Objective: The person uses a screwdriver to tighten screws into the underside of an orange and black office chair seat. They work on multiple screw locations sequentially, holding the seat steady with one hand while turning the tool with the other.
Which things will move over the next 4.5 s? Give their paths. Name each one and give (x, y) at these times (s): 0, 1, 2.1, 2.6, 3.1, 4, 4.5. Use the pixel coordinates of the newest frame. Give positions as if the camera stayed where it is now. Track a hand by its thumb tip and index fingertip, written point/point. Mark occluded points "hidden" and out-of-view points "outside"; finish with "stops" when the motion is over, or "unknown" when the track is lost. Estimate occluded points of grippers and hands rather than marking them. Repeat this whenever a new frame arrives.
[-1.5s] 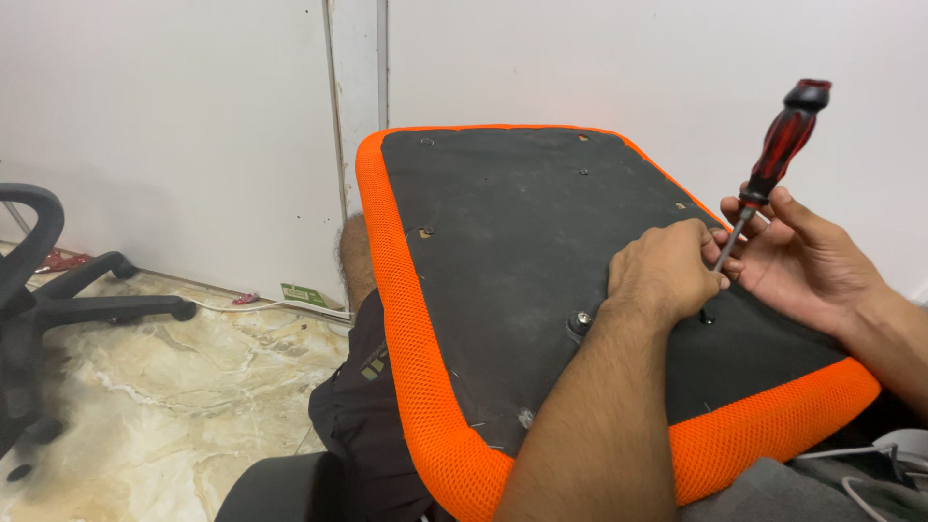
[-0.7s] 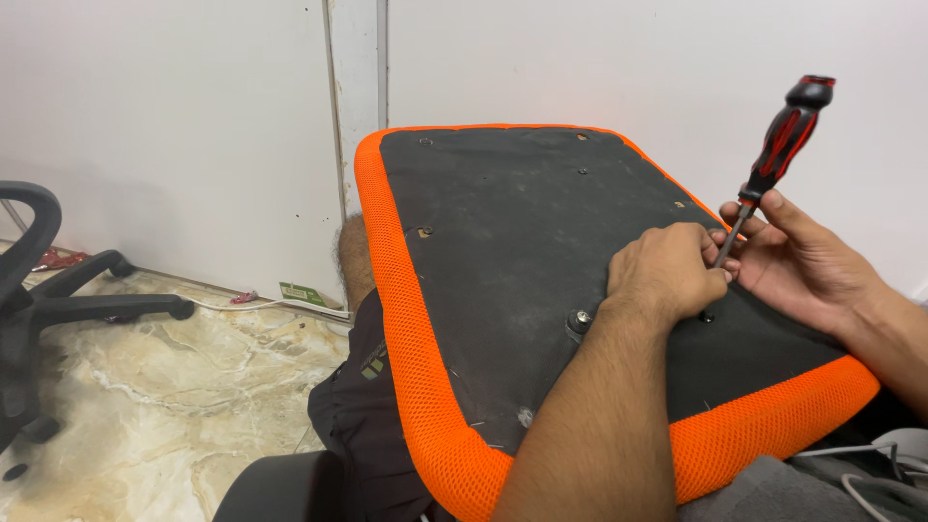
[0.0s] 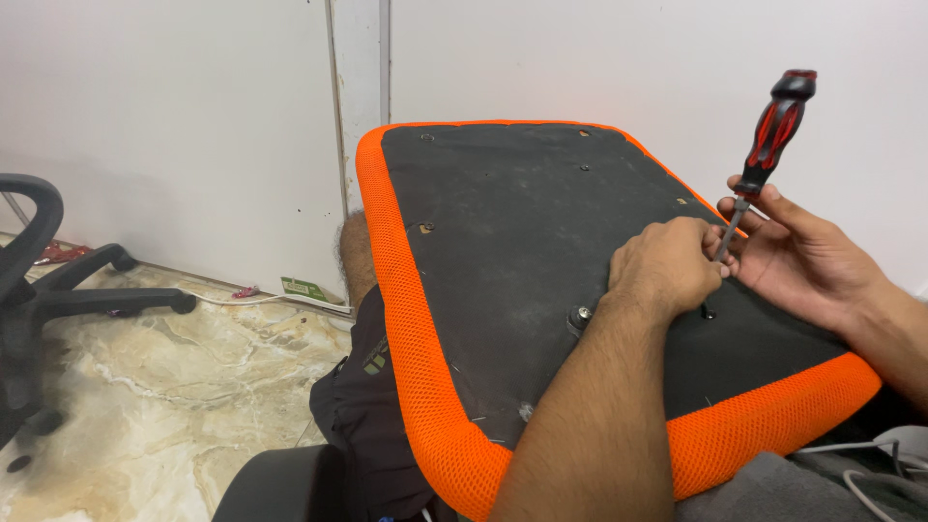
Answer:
red and black screwdriver: (760, 160) (781, 163) (805, 168) (777, 163) (755, 167) (668, 159) (611, 155)
orange and black chair seat: (574, 278) (572, 279) (578, 276) (571, 281) (569, 284) (518, 289) (481, 311)
black screw: (706, 310) (703, 312) (711, 310) (706, 314) (701, 315) (643, 298) (606, 301)
left hand: (727, 271)/(716, 271) (725, 277)/(711, 270) (732, 279)/(718, 272) (727, 284)/(714, 279) (717, 288)/(706, 285) (650, 275)/(640, 257) (610, 272)/(602, 256)
right hand: (768, 185)/(732, 192) (779, 183)/(751, 188) (784, 164)/(731, 170) (773, 178)/(760, 181) (760, 182)/(742, 201) (675, 175)/(653, 183) (620, 176)/(605, 186)

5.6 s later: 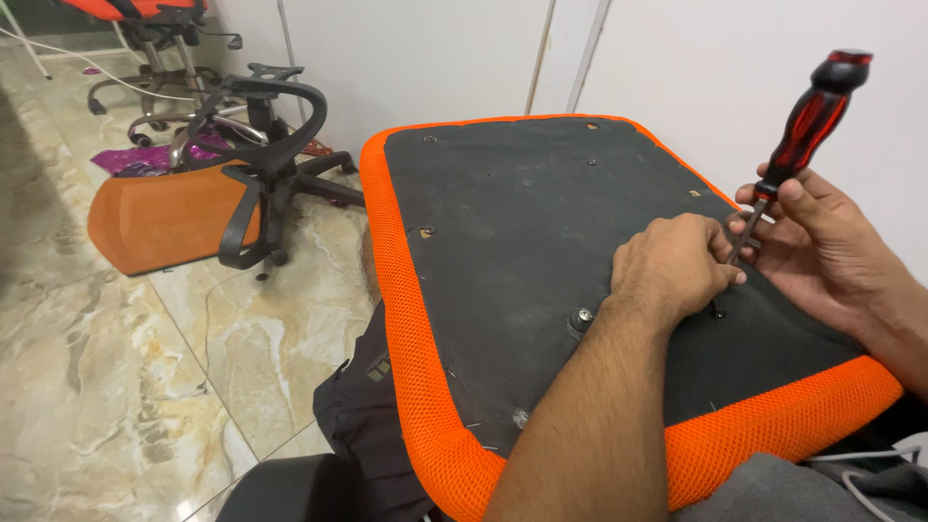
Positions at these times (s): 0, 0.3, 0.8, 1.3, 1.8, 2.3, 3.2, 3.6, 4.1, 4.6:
red and black screwdriver: (787, 157) (825, 153) (911, 164) outside outside outside outside outside outside outside
orange and black chair seat: (577, 277) (600, 271) (640, 272) (670, 276) (683, 275) (685, 275) (694, 276) stops
black screw: (715, 307) (741, 309) (792, 325) (832, 341) (851, 349) (854, 347) (866, 353) (868, 356) (862, 354) (868, 360)
left hand: (743, 281)/(722, 274) (768, 281)/(755, 273) (824, 299)/(811, 284) (866, 315)/(856, 300) (889, 325)/(878, 304) (893, 322)/(876, 305) (914, 332)/(900, 295) (912, 338)/(897, 290) (905, 334)/(892, 297) (892, 342)/(874, 326)
right hand: (782, 181)/(757, 177) (832, 175)/(796, 169) (902, 191)/(866, 177) outside outside outside outside outside outside outside

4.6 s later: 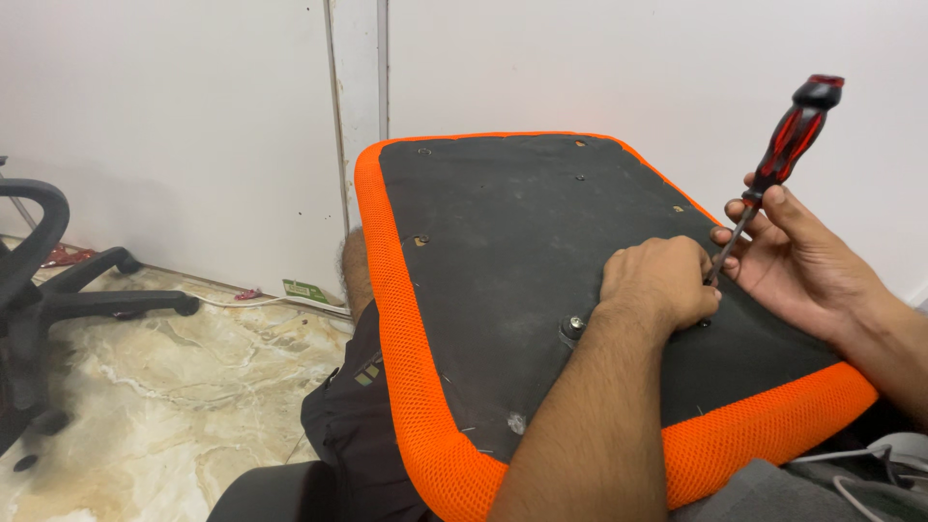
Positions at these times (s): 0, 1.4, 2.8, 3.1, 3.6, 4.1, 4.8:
left hand: (713, 302)/(698, 293) (721, 293)/(698, 287) (714, 295)/(709, 263) (715, 297)/(711, 267) (721, 284)/(713, 280) (729, 284)/(712, 276) (721, 285)/(712, 284)
right hand: (772, 188)/(748, 190) (750, 194)/(726, 190) (745, 201)/(737, 199) (746, 198)/(741, 194) (766, 191)/(748, 198) (775, 187)/(745, 200) (762, 191)/(753, 181)

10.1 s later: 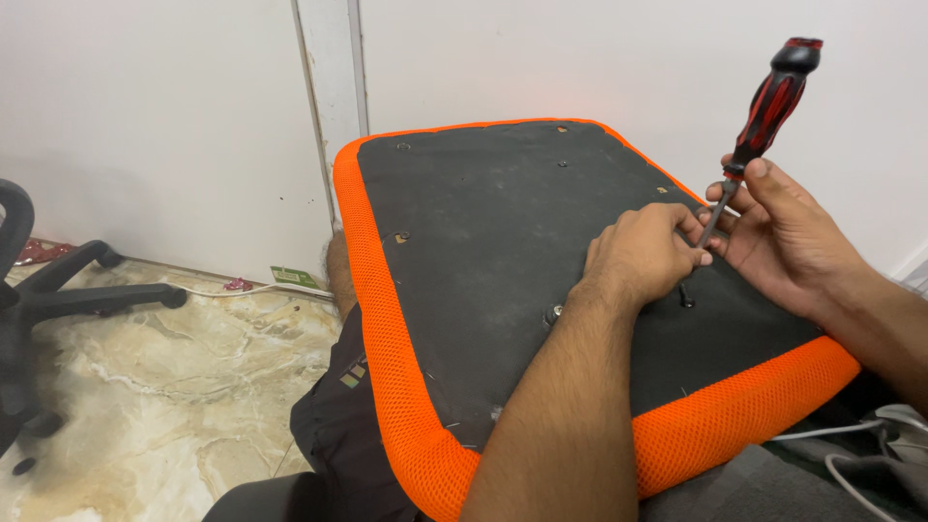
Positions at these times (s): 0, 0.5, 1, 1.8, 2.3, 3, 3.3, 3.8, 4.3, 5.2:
red and black screwdriver: (751, 141) (753, 138) (755, 139) (754, 138) (755, 137) (750, 137) (746, 136) (767, 143) (728, 187) (734, 196)
left hand: (707, 263)/(695, 246) (704, 266)/(690, 259) (708, 266)/(684, 275) (716, 265)/(690, 265) (715, 267)/(684, 275) (712, 268)/(689, 268) (714, 271)/(686, 261) (716, 280)/(696, 274) (712, 277)/(691, 272) (723, 276)/(700, 267)
right hand: (752, 162)/(728, 172) (756, 159)/(721, 164) (757, 158)/(723, 168) (761, 156)/(729, 164) (759, 155)/(729, 162) (764, 154)/(730, 166) (766, 156)/(738, 177) (778, 147)/(761, 175) (739, 180)/(731, 197) (745, 188)/(730, 220)

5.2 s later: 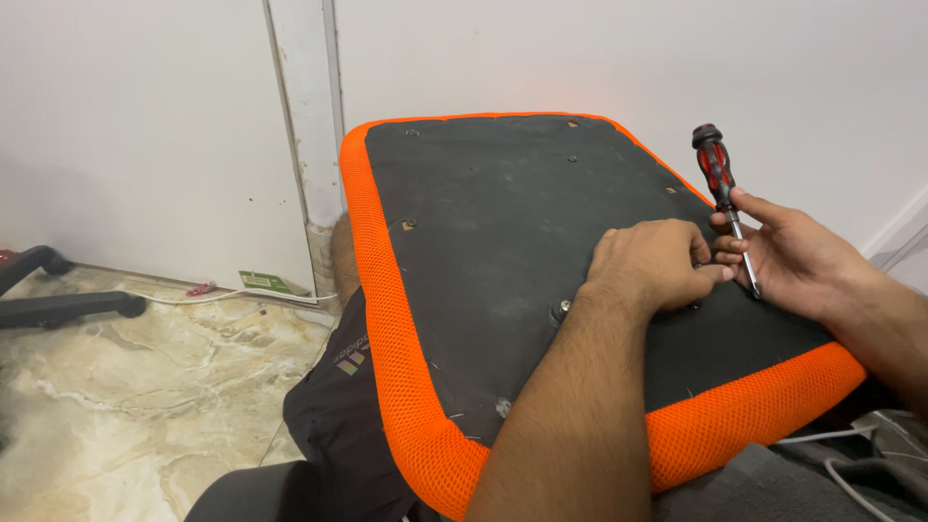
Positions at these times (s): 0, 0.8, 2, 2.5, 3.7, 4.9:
red and black screwdriver: (724, 200) (732, 197) (775, 159) (771, 158) stops
right hand: (735, 193)/(720, 224) (744, 190)/(728, 215) (767, 179)/(761, 192) (763, 180)/(754, 190) stops

